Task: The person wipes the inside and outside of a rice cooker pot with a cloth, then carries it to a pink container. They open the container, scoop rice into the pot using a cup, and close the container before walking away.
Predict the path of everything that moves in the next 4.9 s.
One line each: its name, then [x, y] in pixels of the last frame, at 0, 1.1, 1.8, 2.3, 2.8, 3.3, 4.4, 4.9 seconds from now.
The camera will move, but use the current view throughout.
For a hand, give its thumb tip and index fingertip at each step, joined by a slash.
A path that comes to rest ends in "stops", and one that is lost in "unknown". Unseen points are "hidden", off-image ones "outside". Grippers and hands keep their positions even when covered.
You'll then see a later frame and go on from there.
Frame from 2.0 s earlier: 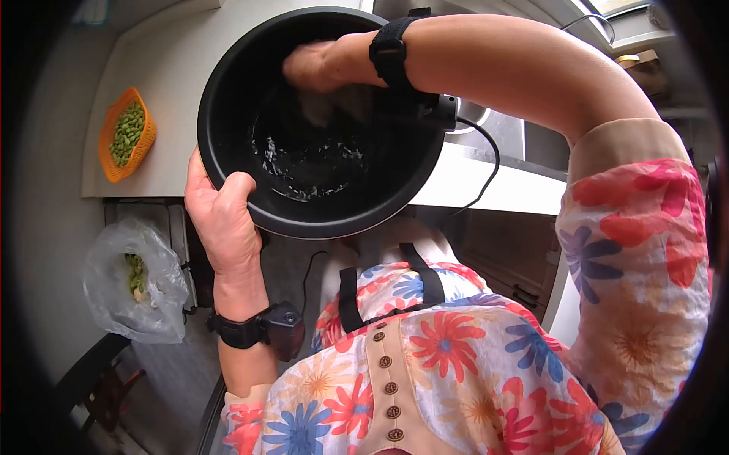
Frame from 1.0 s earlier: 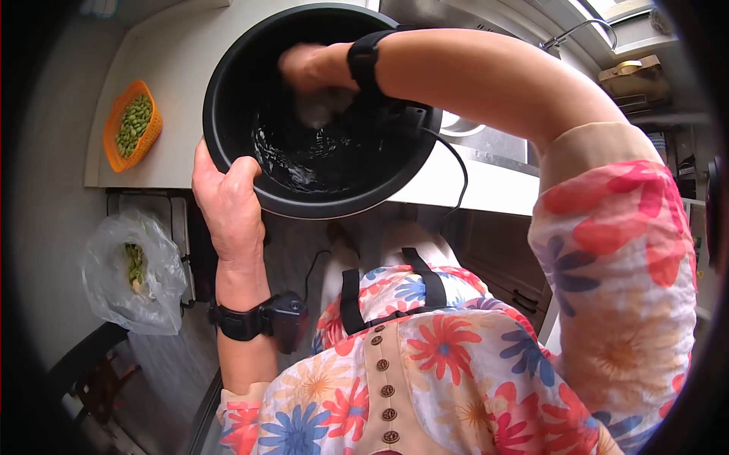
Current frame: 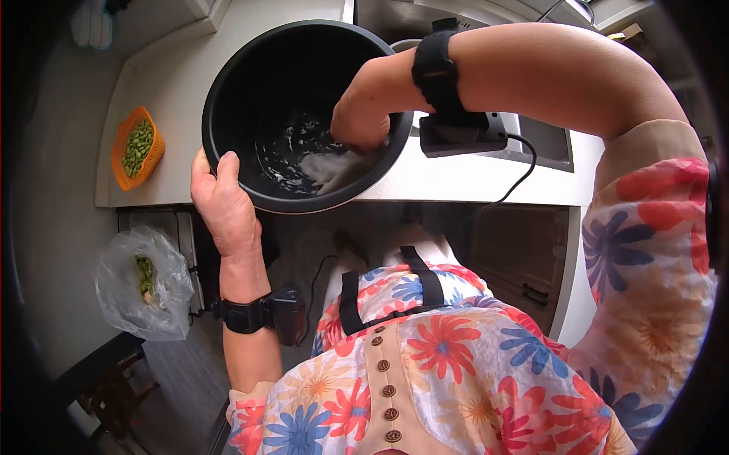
black and copper rice cooker pot: [308, 116] [286, 118] [288, 120] [282, 124] [290, 121] [286, 119] [287, 112] [294, 114]
white dishcloth: [330, 168] [342, 169] [266, 82] [345, 154] [290, 144] [323, 159] [321, 131] [242, 124]
left hand: [229, 150]/[229, 133] [228, 166]/[220, 138] [229, 168]/[219, 144] [230, 168]/[218, 142] [230, 166]/[216, 141] [230, 162]/[217, 134] [233, 159]/[218, 126] [234, 158]/[215, 129]
right hand: [380, 143]/[373, 142] [357, 168]/[358, 168] [295, 83]/[291, 86] [372, 152]/[356, 155] [279, 128]/[269, 115] [333, 184]/[328, 176] [350, 155]/[345, 146] [250, 137]/[253, 133]

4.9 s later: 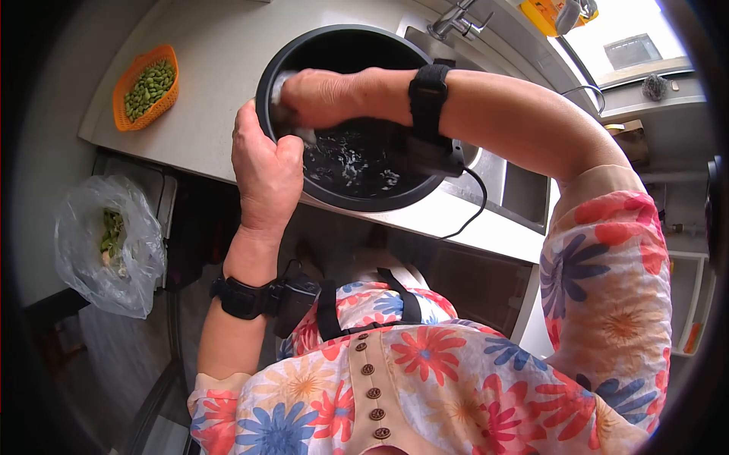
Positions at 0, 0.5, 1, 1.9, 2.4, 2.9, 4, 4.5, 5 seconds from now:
black and copper rice cooker pot: [355, 121] [361, 115] [364, 118] [352, 132] [180, 177] stops
white dishcloth: [287, 108] [347, 113] [350, 171] [332, 128] [460, 147] [424, 172] [414, 183] [412, 188] [407, 185]
left hand: [282, 139]/[269, 102] [285, 137]/[272, 101] [285, 141]/[269, 105] [277, 153]/[255, 115] [415, 220]/[413, 138] [419, 180]/[421, 166] [419, 210]/[423, 203] [403, 199]/[401, 194] [406, 216]/[405, 209]
right hand: [293, 124]/[293, 121] [325, 120]/[314, 115] [316, 180]/[312, 180] [361, 110]/[356, 105] [516, 163]/[482, 139] [445, 201]/[455, 170] [420, 192]/[418, 172] [414, 195]/[412, 179] [410, 189]/[411, 182]

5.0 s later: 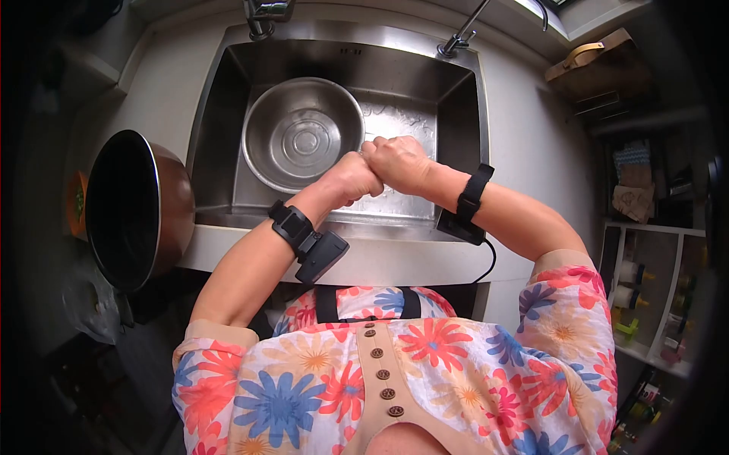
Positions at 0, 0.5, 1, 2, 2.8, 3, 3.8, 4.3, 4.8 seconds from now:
black and copper rice cooker pot: [139, 210] [139, 210] [139, 210] [139, 210] [139, 210] [136, 206] [234, 123] [268, 91] [267, 112]
white dishcloth: [369, 159] [356, 172] [276, 210] [260, 204] [200, 269] [193, 265] [250, 225] [292, 218] [292, 213]
stainless steel bowl: [303, 135] [303, 135] [308, 136] [386, 143] [394, 139] stops
left hand: [378, 194]/[373, 186] [344, 188]/[337, 173] [258, 199]/[274, 209] [245, 197]/[259, 188] [86, 244]/[81, 237] [99, 231]/[96, 220] [213, 64]/[224, 36] [355, 76]/[353, 72] [245, 61]/[245, 34]
right hand: [375, 164]/[374, 156] [359, 196]/[364, 191] [359, 146]/[361, 153] [407, 149]/[420, 141] [181, 250]/[195, 232] [158, 226]/[186, 234] [249, 186]/[243, 199] [283, 163]/[262, 178] [287, 175]/[282, 184]

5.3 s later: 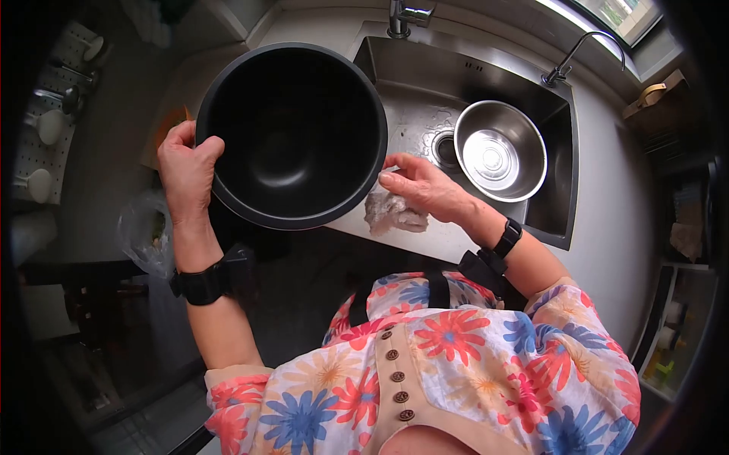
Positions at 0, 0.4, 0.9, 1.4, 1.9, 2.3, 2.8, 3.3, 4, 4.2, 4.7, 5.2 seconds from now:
black and copper rice cooker pot: [292, 136] [211, 172] [402, 91] [346, 70] [210, 171] [195, 260] [207, 297] [220, 294] [227, 273] [225, 278] [213, 316] [185, 330]
white dishcloth: [393, 209] [351, 249] [308, 165] [344, 206] [406, 168] [348, 144] [280, 92] [250, 133] [383, 16] [379, 36] [303, 172] [237, 124]
left hand: [210, 145]/[211, 131] [161, 182]/[156, 181] [375, 118]/[387, 117] [264, 81]/[262, 70] [192, 231]/[188, 213] [189, 306]/[181, 288] [203, 335]/[194, 322] [209, 328]/[203, 314] [212, 309]/[206, 295] [214, 314]/[207, 299] [202, 345]/[196, 331] [185, 365]/[179, 360]
right hand: [381, 176]/[374, 169] [311, 228]/[303, 230] [332, 146]/[313, 145] [328, 160]/[321, 166] [374, 149]/[368, 145] [288, 141]/[289, 136] [221, 155]/[227, 136] [225, 173]/[217, 156] [333, 35]/[344, 21] [320, 62]/[333, 45] [253, 215]/[253, 205] [170, 212]/[171, 187]

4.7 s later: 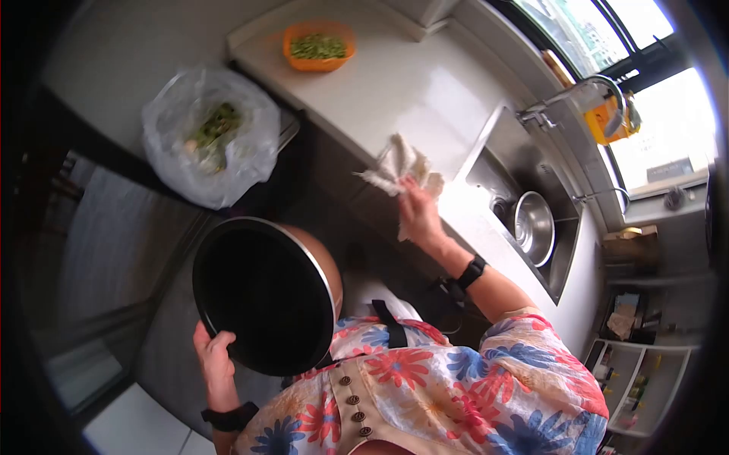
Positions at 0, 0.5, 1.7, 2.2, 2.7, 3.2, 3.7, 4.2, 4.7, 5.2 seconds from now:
black and copper rice cooker pot: [267, 296] [197, 303] [368, 193] [550, 180] [292, 208] [87, 320] [48, 263] [38, 233] [49, 183] [58, 126]
white dishcloth: [401, 173] [399, 94] hidden [407, 102] [407, 102] [407, 102] [407, 102] hidden hidden hidden
left hand: [230, 334]/[222, 310] [174, 355]/[163, 344] [199, 340]/[198, 331] [275, 339]/[269, 335] [217, 365]/[210, 356] [109, 397]/[108, 367] [50, 306]/[62, 300] [43, 258]/[45, 254] [47, 203]/[50, 201] [53, 139]/[57, 139]
right hand: [401, 196]/[399, 184] [336, 132]/[346, 102] [439, 241]/[432, 246] [517, 204]/[508, 198] [379, 252]/[368, 244] [109, 318]/[116, 310] [61, 253]/[65, 252] [43, 223]/[48, 217] [56, 127]/[61, 128] [73, 80]/[75, 82]

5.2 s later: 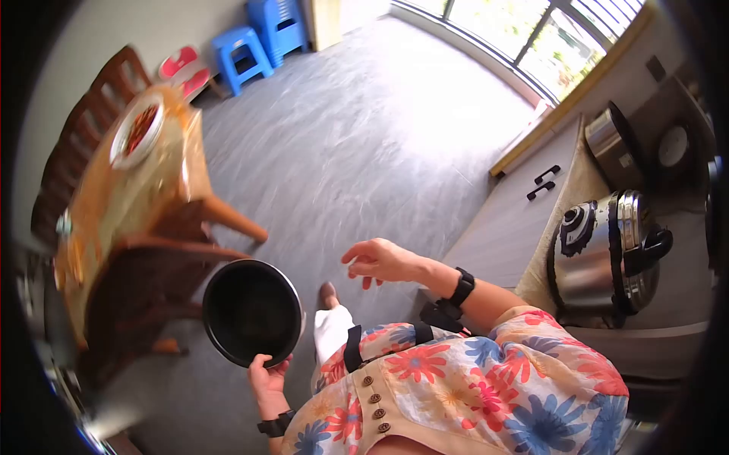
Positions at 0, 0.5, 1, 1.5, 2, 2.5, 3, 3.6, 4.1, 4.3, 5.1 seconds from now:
black and copper rice cooker pot: [253, 313] [306, 133] [366, 61] [428, 29] [474, 35] [511, 42] [535, 73] [516, 86] [515, 93] [515, 94] [517, 99]
pink container lid with black handle: hidden [549, 117] [549, 117] [549, 117] [549, 117] [549, 117] [549, 117] [552, 117] [558, 110] [571, 126] [573, 144]
left hand: [268, 356]/[273, 347] [292, 163]/[298, 163] [353, 71]/[356, 75] [414, 30]/[416, 32] [462, 30]/[463, 34] [501, 34]/[500, 37] [527, 61]/[526, 65] [513, 75]/[508, 77] [511, 80]/[505, 82] [511, 82]/[505, 84] [513, 87]/[508, 90]
right hand: [356, 268]/[349, 264] [439, 123]/[433, 127] [450, 48]/[446, 53] [491, 48]/[490, 52] [518, 42]/[516, 45] [537, 53]/[535, 57] [553, 84]/[551, 87] [533, 107]/[537, 111] [550, 103]/[555, 107] [568, 117]/[571, 121] [561, 134]/[564, 137]

